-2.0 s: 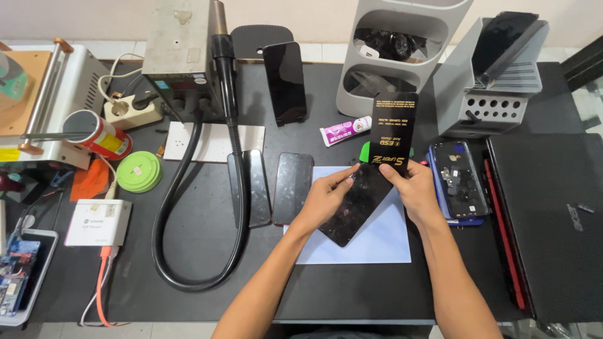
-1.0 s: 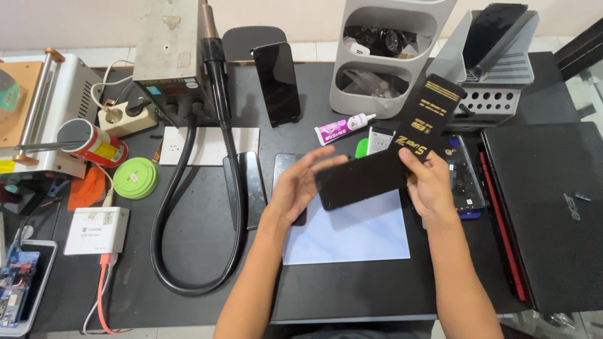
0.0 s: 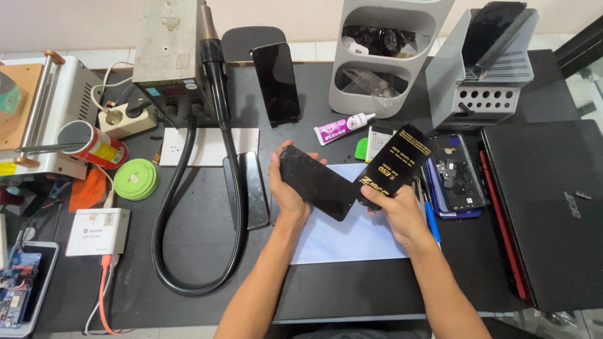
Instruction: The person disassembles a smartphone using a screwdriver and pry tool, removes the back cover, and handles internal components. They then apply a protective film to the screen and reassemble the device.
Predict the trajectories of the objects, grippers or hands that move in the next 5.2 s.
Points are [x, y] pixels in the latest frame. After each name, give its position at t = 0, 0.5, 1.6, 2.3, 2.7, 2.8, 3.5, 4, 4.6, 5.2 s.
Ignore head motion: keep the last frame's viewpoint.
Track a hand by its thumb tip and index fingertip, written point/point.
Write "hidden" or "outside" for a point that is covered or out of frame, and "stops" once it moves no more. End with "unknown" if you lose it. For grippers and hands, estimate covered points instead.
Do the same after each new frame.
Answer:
black Super Z card with gold lettering: [395, 166] [392, 163] [393, 159] [390, 170] [394, 166] [395, 168] [388, 162] [392, 168] [400, 164] [423, 160]
smartphone frame: [318, 184] [325, 186] [322, 185] [326, 192] [327, 192] [327, 192] [333, 197] [337, 203] [347, 208] [349, 195]
phone display panel: [318, 184] [325, 186] [322, 185] [326, 192] [327, 192] [327, 192] [333, 197] [337, 203] [347, 208] [349, 195]
left hand: [272, 155]/[292, 141] [287, 156]/[302, 141] [294, 163]/[302, 140] [308, 168]/[316, 145] [305, 167]/[313, 144] [305, 167]/[314, 145] [295, 155]/[328, 148] [306, 160]/[337, 155] [321, 162]/[354, 162] [324, 159]/[370, 176]
right hand: [364, 189]/[364, 187] [362, 190]/[363, 189] [365, 187]/[363, 184] [355, 192]/[359, 186] [359, 190]/[361, 184] [357, 189]/[360, 185] [356, 190]/[354, 183] [356, 188]/[355, 185] [361, 181]/[361, 178] [376, 172]/[373, 178]

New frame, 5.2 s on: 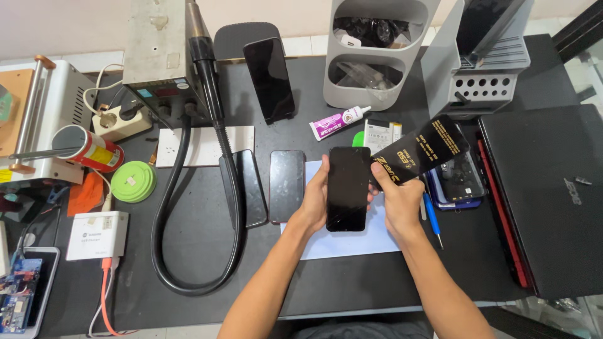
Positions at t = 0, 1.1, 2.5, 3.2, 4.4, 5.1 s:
black Super Z card with gold lettering: [421, 152] [454, 140] [422, 150] stops
smartphone frame: [348, 189] [343, 190] [324, 169] [326, 179] [334, 193] [335, 203]
phone display panel: [348, 189] [343, 190] [327, 166] [337, 166] [377, 143] [383, 124]
left hand: [322, 154]/[368, 170] [319, 154]/[363, 169] [297, 151]/[336, 153] [304, 150]/[322, 141] [320, 152]/[347, 171] [331, 162]/[363, 175]
right hand: [374, 165]/[371, 172] [406, 156]/[402, 159] [330, 211]/[344, 175] [348, 206]/[357, 171] [390, 139]/[402, 127] [376, 143]/[371, 134]

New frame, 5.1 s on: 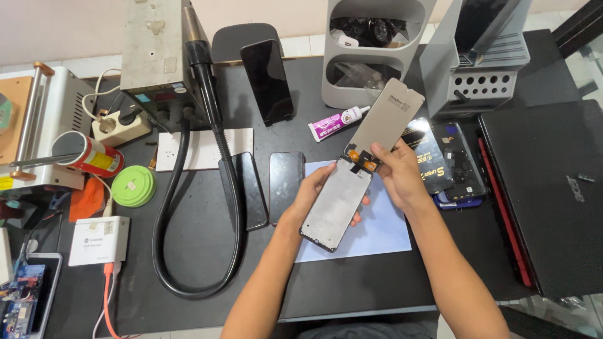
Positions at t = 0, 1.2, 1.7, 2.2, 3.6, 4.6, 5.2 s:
smartphone frame: [335, 204] [315, 177] [314, 176] [317, 178] stops
phone display panel: [383, 124] [389, 146] stops
metal tweezers: [415, 194] [415, 194] [415, 194] [415, 194] [427, 197] [421, 195] [397, 200]
left hand: [331, 163]/[364, 175] [288, 147]/[326, 144] [287, 145]/[325, 144] [290, 148]/[327, 147] stops
right hand: [376, 143]/[371, 134] [392, 165]/[397, 151] [411, 159]/[415, 145] [423, 198]/[427, 198] [423, 204]/[428, 183] [419, 195]/[428, 185] [404, 206]/[408, 203]

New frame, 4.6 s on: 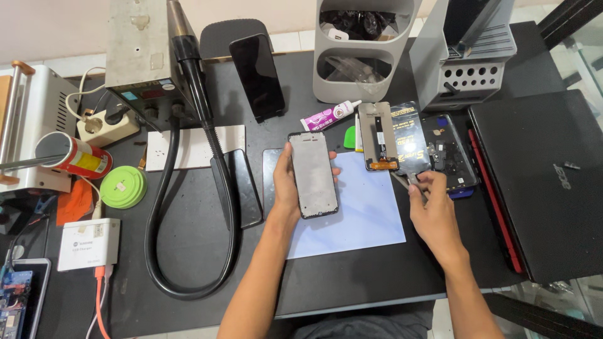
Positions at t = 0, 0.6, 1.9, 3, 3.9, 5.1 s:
smartphone frame: [313, 174] [313, 174] [320, 175] [340, 193] [347, 206] [351, 210]
metal tweezers: [415, 187] [391, 193] [392, 182] [369, 173] [377, 159] [378, 202]
left hand: [286, 144]/[322, 143] [287, 144]/[323, 143] [294, 149]/[311, 126] [319, 200]/[334, 189] [337, 221]/[343, 210] [334, 221]/[351, 203]
right hand: [412, 187]/[420, 178] [398, 199]/[402, 196] [385, 187]/[390, 183] [356, 182]/[354, 183] [367, 168]/[386, 143] [381, 206]/[377, 198]

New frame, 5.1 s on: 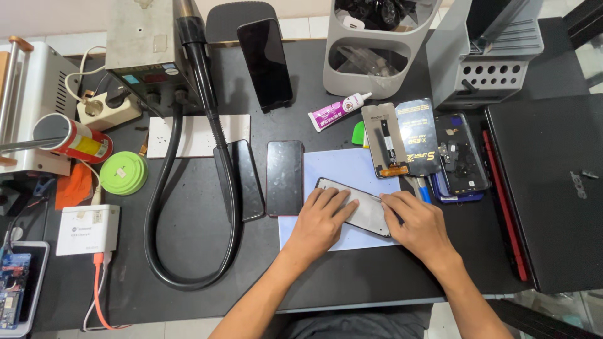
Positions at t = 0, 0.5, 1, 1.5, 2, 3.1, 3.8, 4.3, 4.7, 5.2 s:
metal tweezers: [383, 201] [381, 199] [380, 198] [383, 199] [380, 197] [378, 197] [368, 194] [362, 191] [361, 191] [367, 195]
right hand: [386, 205]/[383, 197] [382, 203]/[378, 195] [382, 201]/[378, 194] [383, 201]/[381, 195] [381, 201]/[378, 194] [380, 201]/[376, 193] [371, 197]/[368, 190] [365, 195]/[361, 188] [364, 196]/[361, 188] [372, 201]/[369, 194]

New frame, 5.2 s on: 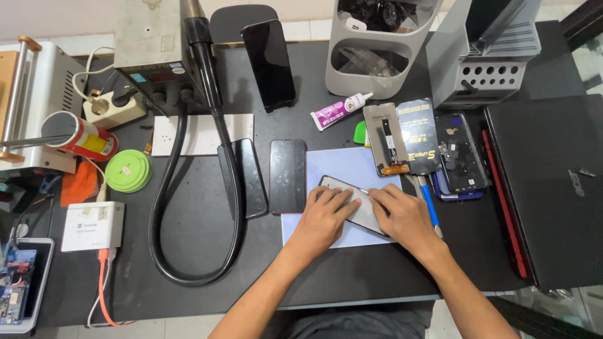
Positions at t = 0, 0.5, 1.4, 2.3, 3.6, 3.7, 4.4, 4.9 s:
metal tweezers: [367, 193] [367, 192] [366, 192] [360, 190] [364, 189] [357, 186] stops
right hand: [373, 199]/[370, 193] [370, 198]/[367, 190] [369, 196]/[366, 190] [362, 194]/[360, 188] [370, 197]/[367, 190] [363, 193]/[358, 186] [354, 191]/[350, 182] [357, 192]/[354, 185]

